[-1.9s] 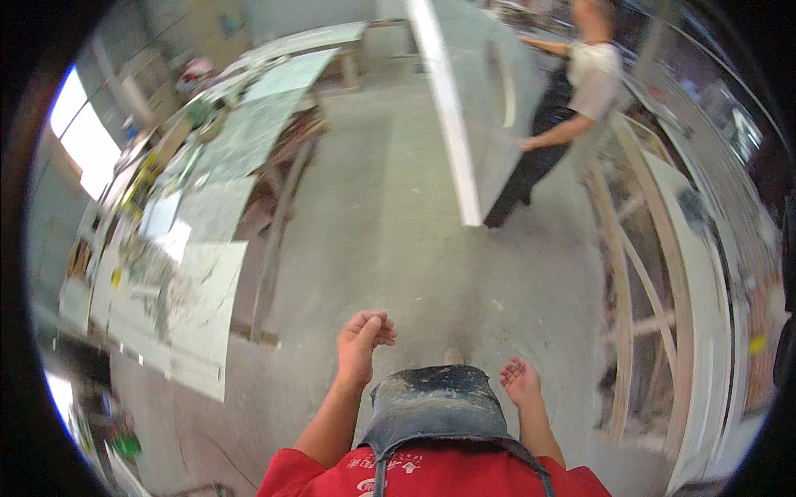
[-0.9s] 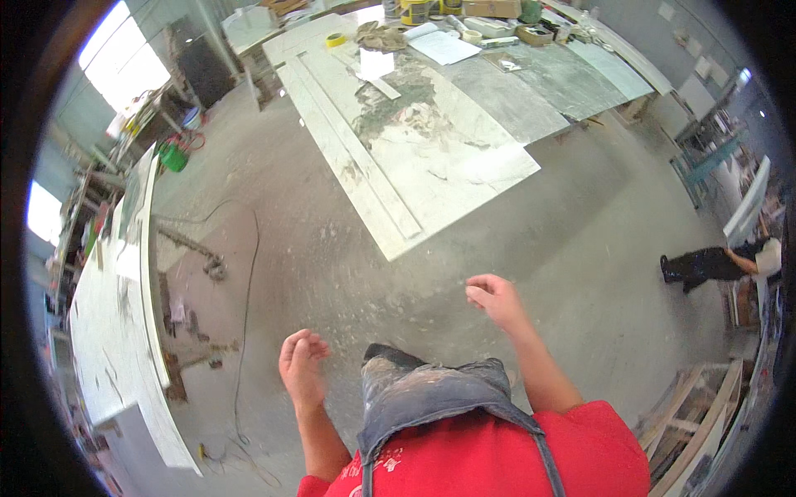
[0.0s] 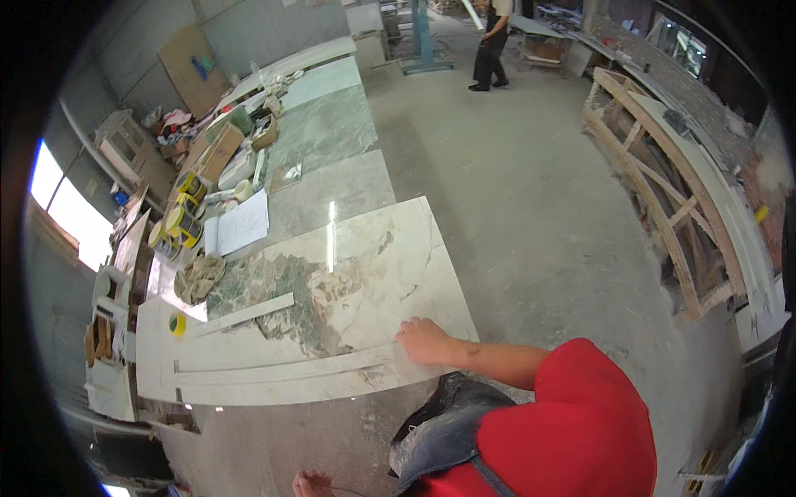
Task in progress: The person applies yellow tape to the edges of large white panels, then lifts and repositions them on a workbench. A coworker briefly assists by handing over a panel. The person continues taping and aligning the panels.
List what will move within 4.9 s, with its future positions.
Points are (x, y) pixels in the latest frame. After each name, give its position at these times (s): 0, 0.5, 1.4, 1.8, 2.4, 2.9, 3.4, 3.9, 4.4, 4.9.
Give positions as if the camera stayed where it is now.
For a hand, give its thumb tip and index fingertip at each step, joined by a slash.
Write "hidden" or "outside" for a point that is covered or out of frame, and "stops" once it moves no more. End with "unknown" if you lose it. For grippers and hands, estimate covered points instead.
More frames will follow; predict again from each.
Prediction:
long white stone strip: (289, 372) (251, 391) (293, 419) (241, 447) (285, 437) (310, 417) (224, 412) (209, 410) (201, 411) (202, 410)
left hand: (301, 479)/(302, 471) (257, 405)/(263, 399) (228, 400)/(245, 401) (169, 435)/(174, 428) (192, 426)/(201, 423) (197, 415)/(202, 414) (194, 407)/(198, 403) (192, 398)/(195, 395) stops
right hand: (412, 349)/(408, 341) (433, 366)/(429, 345) (398, 387)/(380, 387) (446, 394)/(436, 396) (364, 424)/(364, 421) (367, 402)/(369, 400) (391, 384)/(385, 384) (378, 380)/(371, 378) (372, 382)/(363, 378) (375, 377)/(365, 373)

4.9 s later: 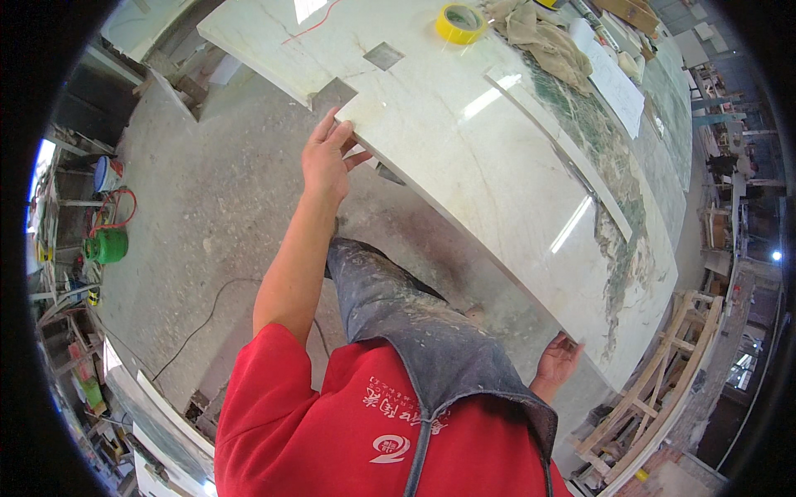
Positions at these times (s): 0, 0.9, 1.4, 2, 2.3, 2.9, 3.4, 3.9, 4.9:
long white stone strip: (470, 237) (470, 236) (465, 232) (466, 227) (465, 229) (469, 232) (471, 234) (471, 239) (517, 289)
left hand: (347, 123)/(338, 111) (348, 124)/(337, 115) (351, 127)/(340, 119) (354, 128)/(361, 124) (343, 125)/(362, 119) (342, 129)/(369, 121) (344, 135)/(375, 124) (334, 128)/(365, 124) (391, 163)/(398, 172)

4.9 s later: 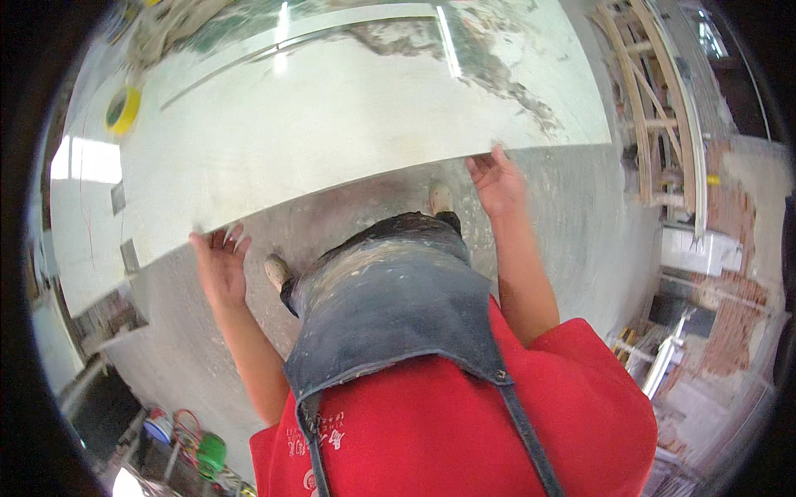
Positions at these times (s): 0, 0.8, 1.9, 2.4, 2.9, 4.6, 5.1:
long white stone strip: (379, 175) (451, 153) (449, 160) (443, 163) (440, 167) (576, 154) (587, 157)
left hand: (195, 235)/(214, 223) (493, 133)/(491, 116) (512, 140)/(523, 116) (510, 141)/(536, 107) (511, 143)/(535, 109) (590, 139)/(597, 133) (597, 137)/(599, 135)
right hand: (496, 146)/(487, 140) (469, 142)/(462, 140) (455, 140)/(451, 138) (449, 138)/(445, 131) (451, 137)/(448, 128) (550, 131)/(545, 120) (564, 137)/(553, 120)

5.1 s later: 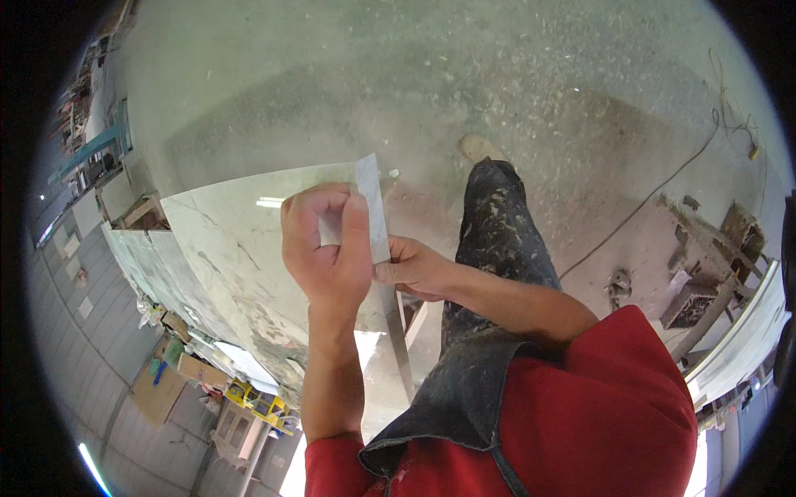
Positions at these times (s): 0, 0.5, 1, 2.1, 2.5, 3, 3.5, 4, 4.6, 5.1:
long white stone strip: (398, 345) (398, 346) (397, 343) (399, 344) (399, 346) (397, 351) (405, 368) (425, 346) (415, 374) (412, 389)
left hand: (354, 203)/(347, 199) (328, 194)/(338, 159) (336, 196)/(344, 164) (354, 183)/(348, 148) (363, 174)/(347, 147) (356, 157)/(336, 135) (388, 395)/(381, 385) (429, 397)/(427, 378) (412, 397)/(414, 389) (410, 400)/(411, 390)
right hand: (374, 272)/(351, 258) (370, 264)/(352, 253) (374, 261)/(356, 251) (372, 257)/(350, 249) (369, 255)/(347, 248) (368, 268)/(361, 253) (397, 222)/(388, 200) (384, 98)/(375, 112) (383, 315)/(381, 298) (409, 385)/(401, 380)

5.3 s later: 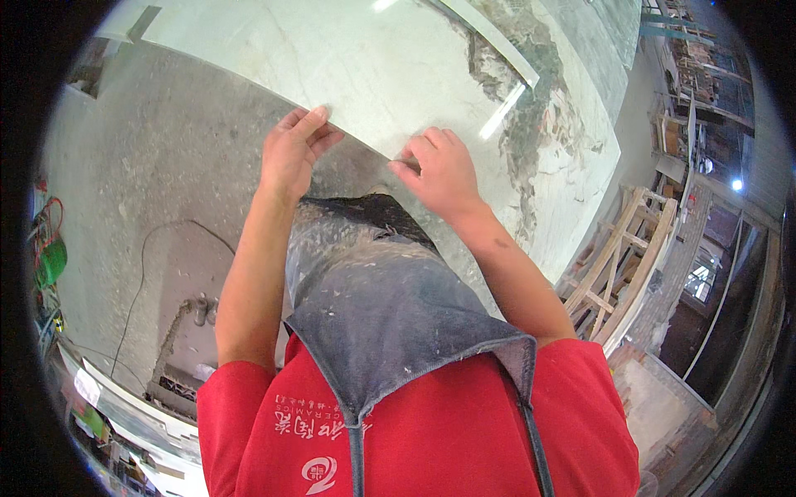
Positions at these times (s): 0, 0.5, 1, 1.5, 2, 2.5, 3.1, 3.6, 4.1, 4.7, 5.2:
long white stone strip: (368, 147) (378, 152) (390, 153) (361, 134) (370, 139) (364, 150) (328, 101) (307, 99) (303, 105) (324, 133) (324, 133)
left hand: (323, 106)/(327, 111) (323, 107)/(327, 116) (319, 107)/(329, 108) (220, 55)/(240, 55) (228, 54)/(245, 57) (232, 56)/(247, 59) (235, 57)/(252, 58) (173, 35)/(166, 36) (173, 39)/(164, 39) (166, 46)/(159, 43) outside
right hand: (397, 167)/(412, 163) (401, 171)/(413, 158) (411, 174)/(423, 151) (311, 99)/(335, 93) (264, 78)/(285, 64) (265, 80)/(267, 60) (276, 89)/(279, 66) (291, 100)/(296, 74) (290, 105)/(293, 81) (324, 128)/(346, 98) (370, 168)/(390, 155)

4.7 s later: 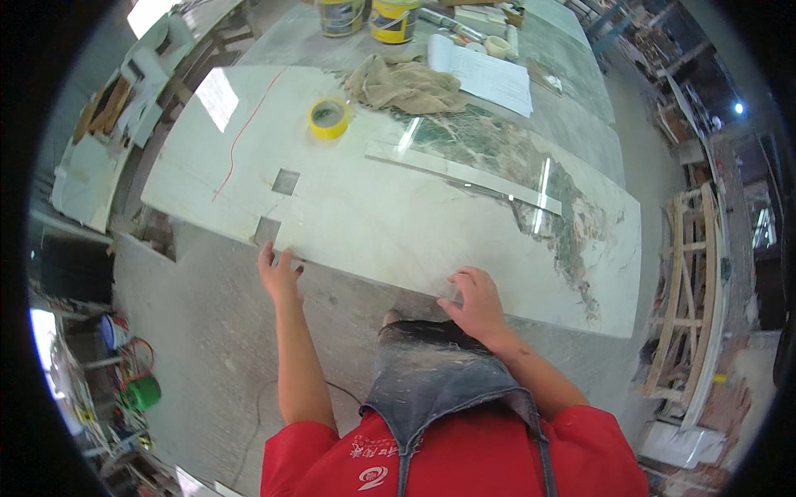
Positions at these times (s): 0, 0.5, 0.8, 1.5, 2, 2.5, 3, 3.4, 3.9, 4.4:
yellow tape roll: (328, 118) (329, 119) (370, 128) (509, 294) (478, 318) (632, 349) (623, 348) (621, 342) (610, 338) (597, 329)
left hand: (286, 250)/(272, 244) (326, 130)/(329, 113) (362, 155)/(363, 142) (474, 321)/(465, 307) (385, 306)/(387, 308) (264, 247)/(264, 250) (272, 245)/(270, 251) (271, 246)/(268, 251) (253, 246)/(252, 249) (240, 242)/(238, 244)
right hand: (445, 302)/(453, 280) (484, 320)/(492, 307) (498, 302)/(503, 284) (510, 319)/(507, 309) (489, 334)/(492, 315) (627, 343)/(635, 347) (619, 337)/(629, 346) (618, 329)/(628, 337) (605, 328)/(618, 335) (596, 329)/(606, 335)

